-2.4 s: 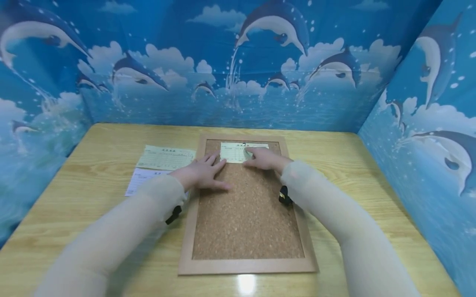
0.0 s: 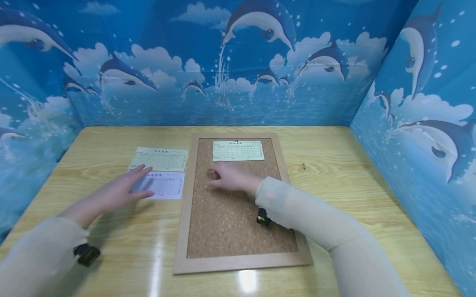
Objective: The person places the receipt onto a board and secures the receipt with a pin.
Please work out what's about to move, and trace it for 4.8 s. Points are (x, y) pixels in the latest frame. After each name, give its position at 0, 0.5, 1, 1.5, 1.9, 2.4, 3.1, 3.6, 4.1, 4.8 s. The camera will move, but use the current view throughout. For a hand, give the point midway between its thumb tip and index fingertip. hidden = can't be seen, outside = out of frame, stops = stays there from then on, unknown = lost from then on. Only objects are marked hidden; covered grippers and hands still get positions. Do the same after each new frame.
left hand: (152, 181) (144, 183) (141, 183) (137, 181) unknown
right hand: (205, 177) (201, 180) (198, 181) (194, 184) (195, 187) (192, 185) (190, 185) (185, 182) (181, 184) (182, 185)

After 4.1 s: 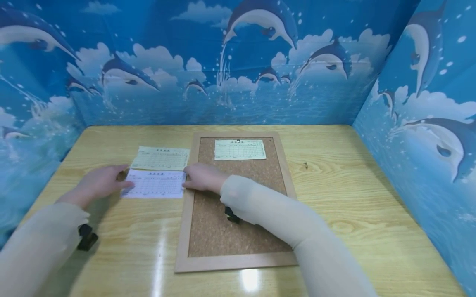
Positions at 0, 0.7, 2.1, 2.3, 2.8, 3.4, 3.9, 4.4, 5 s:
white paper receipt: (155, 184) (154, 184) (154, 183) (155, 183) (156, 182) (164, 181) (166, 180) (169, 178) (174, 177)
left hand: (131, 175) (132, 180) (132, 180) (133, 180) (129, 172) (136, 170) (137, 172) (143, 173) (146, 172)
right hand: (183, 183) (184, 184) (176, 175) (180, 176) (184, 175) (190, 174) (193, 173) (198, 172) (202, 170)

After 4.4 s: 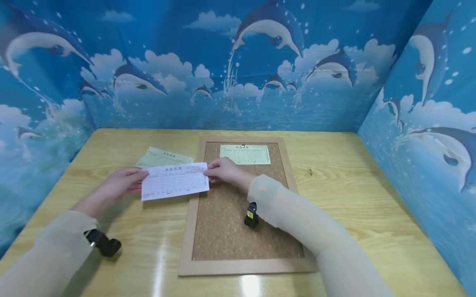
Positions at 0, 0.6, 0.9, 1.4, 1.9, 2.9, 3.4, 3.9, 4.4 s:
white paper receipt: (175, 181) (180, 180) (183, 178) (185, 178) (191, 176) (205, 175) (210, 175) (215, 173) (223, 173)
left hand: (150, 175) (153, 174) (153, 178) (155, 175) (160, 172) (175, 170) (182, 170) (186, 168) (193, 168)
right hand: (203, 175) (208, 173) (210, 173) (213, 172) (220, 171) (233, 170) (239, 170) (243, 169) (250, 169)

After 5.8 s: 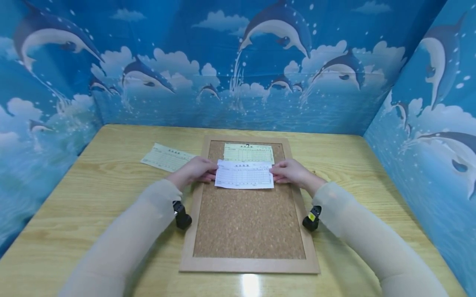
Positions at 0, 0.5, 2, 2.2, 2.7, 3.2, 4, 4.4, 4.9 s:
right hand: (270, 171) (273, 174) (273, 172) (271, 174) (268, 184) (270, 185) unknown

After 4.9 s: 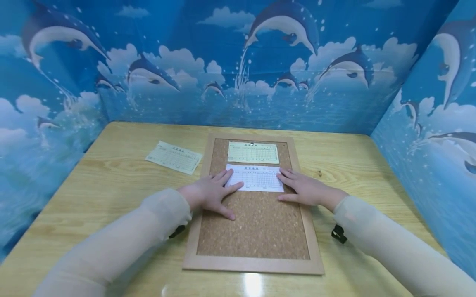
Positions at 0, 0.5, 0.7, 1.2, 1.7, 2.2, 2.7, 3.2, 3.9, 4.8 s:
right hand: (277, 185) (286, 181) (294, 178) (313, 173) (323, 175) (322, 176) (321, 176) stops

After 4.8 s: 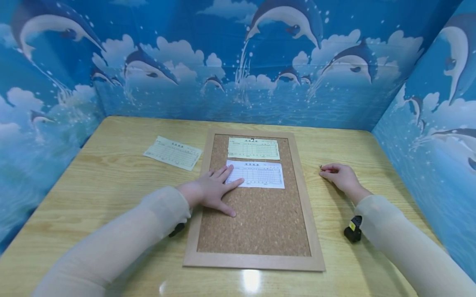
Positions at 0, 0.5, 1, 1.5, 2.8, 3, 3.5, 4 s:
small metal push pin: (321, 167) (320, 167) (320, 168) (320, 168) (317, 166) (316, 166) (313, 165) (310, 166)

